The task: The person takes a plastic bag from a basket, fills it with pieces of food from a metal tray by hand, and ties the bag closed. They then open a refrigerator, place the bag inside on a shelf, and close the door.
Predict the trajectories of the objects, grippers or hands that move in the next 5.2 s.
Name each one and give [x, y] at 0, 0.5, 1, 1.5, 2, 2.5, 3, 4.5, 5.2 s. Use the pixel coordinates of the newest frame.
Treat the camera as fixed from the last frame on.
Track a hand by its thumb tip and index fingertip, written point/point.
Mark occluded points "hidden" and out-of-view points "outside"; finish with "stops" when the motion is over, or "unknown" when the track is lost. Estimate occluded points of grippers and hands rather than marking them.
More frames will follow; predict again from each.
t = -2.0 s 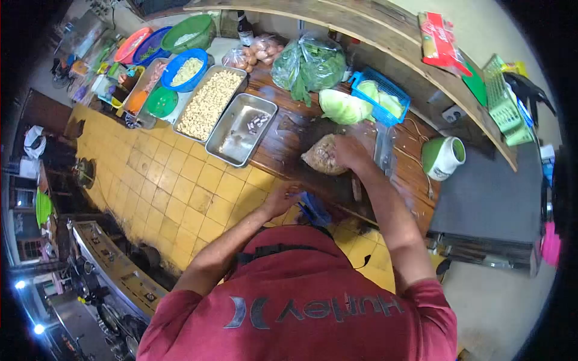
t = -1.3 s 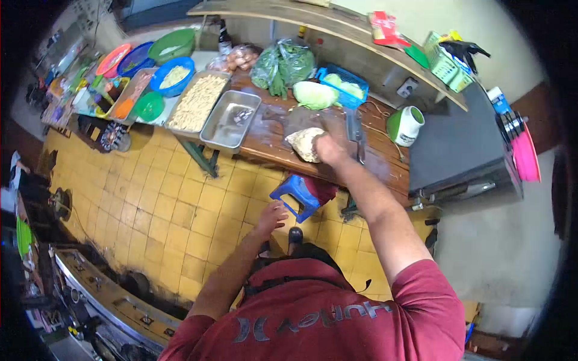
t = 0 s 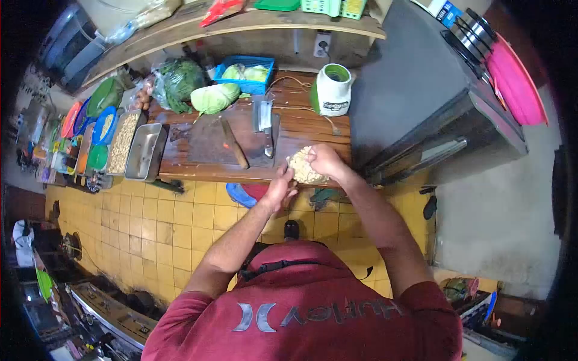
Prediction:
filled plastic bag of pale food pieces: [306, 167] [328, 154] [329, 156] [326, 161] [325, 160] [325, 158] [321, 156] [329, 166] [325, 159]
grey upper refrigerator door: [452, 143] [452, 143] [452, 143] [452, 143] [452, 143] [452, 143] [452, 143] [478, 232] [490, 229]
left hand: [289, 168]/[292, 165] [323, 171]/[316, 136] [324, 153]/[321, 135] [319, 149]/[319, 141] [317, 148]/[317, 143] [313, 148]/[316, 145] [311, 147]/[311, 145] [320, 168]/[328, 145] [306, 144]/[308, 144]
right hand: [306, 156]/[311, 161] [364, 203]/[368, 203] [367, 191]/[370, 194] [325, 148]/[324, 142] [322, 145]/[321, 147] [324, 144]/[323, 146] [324, 150]/[325, 150] [436, 274]/[440, 271] [411, 270]/[409, 269]

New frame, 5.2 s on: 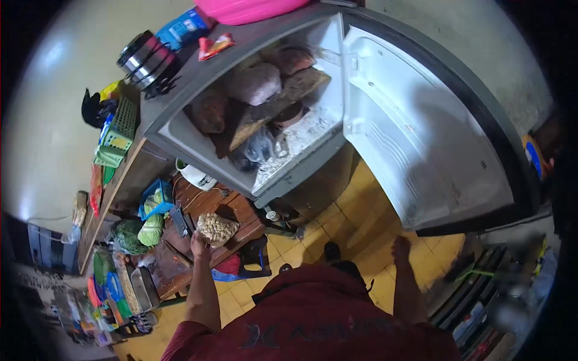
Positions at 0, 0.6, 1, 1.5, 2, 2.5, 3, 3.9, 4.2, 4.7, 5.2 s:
filled plastic bag of pale food pieces: [217, 228] [211, 229] [209, 224] [242, 201] [235, 83] [225, 85] [214, 87] hidden hidden hidden hidden
grey upper refrigerator door: [433, 135] [433, 135] [433, 135] [433, 135] [433, 135] [433, 135] [433, 135] [366, 147] [272, 154] hidden hidden
left hand: [196, 231]/[200, 227] [198, 233]/[204, 228] [196, 224]/[209, 220] [222, 238]/[221, 210] [230, 117]/[205, 102] [216, 87]/[209, 82] [284, 155]/[281, 130] [219, 336]/[213, 329] [219, 350]/[216, 345] outside outside
right hand: [397, 237]/[395, 237] [229, 240]/[229, 216] [216, 242]/[219, 212] [256, 222]/[257, 190] [234, 96]/[235, 90] [215, 77]/[220, 71] [301, 146]/[298, 145] [371, 235]/[376, 223] [284, 221]/[289, 210] [178, 283]/[177, 280] [151, 328]/[151, 327]

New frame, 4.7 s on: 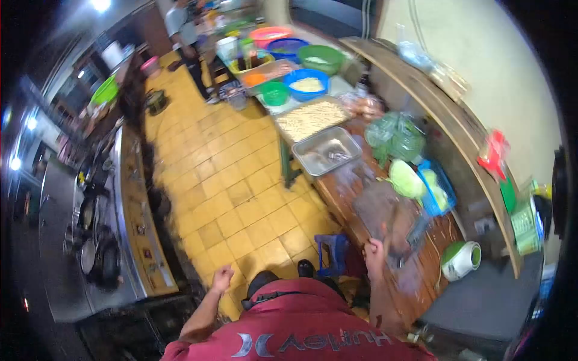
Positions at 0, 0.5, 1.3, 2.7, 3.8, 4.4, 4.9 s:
left hand: [232, 271]/[231, 268] [127, 90]/[146, 97] [143, 24]/[146, 20] [126, 39]/[129, 40] [142, 24]/[145, 22] [176, 28]/[177, 28] [183, 18]/[185, 17]
right hand: [367, 247]/[369, 243] [267, 161]/[268, 158] [223, 106]/[225, 106] [174, 73]/[175, 74] [180, 57]/[179, 58] [182, 48]/[182, 49] outside

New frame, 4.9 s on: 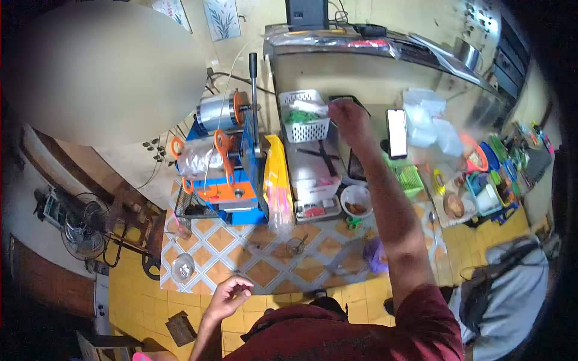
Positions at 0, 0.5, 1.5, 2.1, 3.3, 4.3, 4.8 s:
clear plastic bag: hidden hidden hidden hidden [307, 106] [361, 160] [395, 302]
left hand: [251, 293]/[251, 286] [295, 264]/[295, 258] [347, 151]/[341, 137] [332, 144]/[319, 116] [323, 136]/[313, 105] [325, 152]/[327, 140] [380, 292]/[381, 285]
right hand: [328, 114]/[332, 108] [320, 99]/[319, 98] [320, 105]/[314, 101] [318, 103]/[313, 103] [320, 105]/[316, 102] [399, 136]/[393, 136] [431, 277]/[429, 280]

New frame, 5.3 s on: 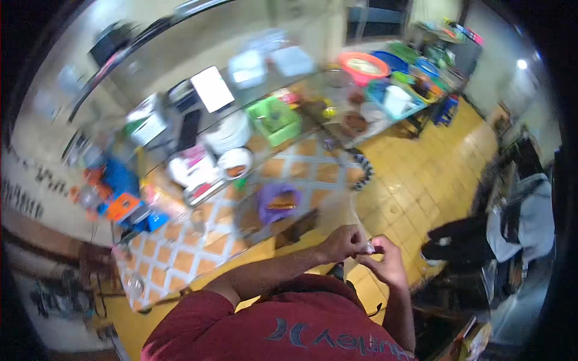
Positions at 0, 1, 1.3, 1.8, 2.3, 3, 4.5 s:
clear plastic bag: [363, 242] [472, 148] [486, 131] [489, 115] [484, 100] [465, 80] [459, 89]
left hand: [365, 245]/[353, 243] [467, 134]/[471, 139] [483, 125]/[483, 126] [484, 114]/[485, 115] [480, 96]/[478, 94] [471, 82]/[469, 80] [458, 87]/[456, 90]
right hand: [364, 250]/[373, 249] [482, 152]/[475, 150] [494, 139]/[489, 135] [494, 120]/[492, 119] [488, 102]/[486, 101] [466, 87]/[464, 85] [447, 82]/[443, 79]

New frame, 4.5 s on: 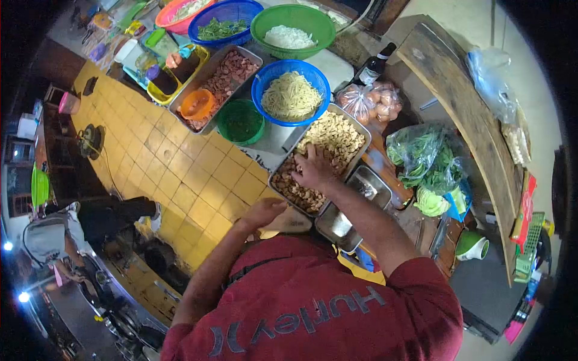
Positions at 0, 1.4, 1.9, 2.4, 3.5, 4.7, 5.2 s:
clear plastic bag: [289, 219] [272, 179] [303, 159] [311, 168] [255, 194] [309, 166] [290, 156]
handful of pale food pieces: hidden [318, 158] [336, 163] [313, 165] hidden hidden hidden
handful of pale food pieces: hidden hidden hidden hidden [313, 163] [317, 168] [291, 157]
left hand: [281, 207]/[279, 204] [259, 181]/[261, 178] [297, 151]/[306, 146] [300, 156]/[308, 148] [242, 195]/[248, 171] [306, 160]/[312, 151] [271, 155]/[280, 136]
right hand: [296, 171]/[299, 155] [314, 172]/[309, 156] [333, 147]/[323, 141] [314, 150]/[308, 146] [303, 178]/[302, 153] [310, 153]/[303, 152] [324, 178]/[314, 167]

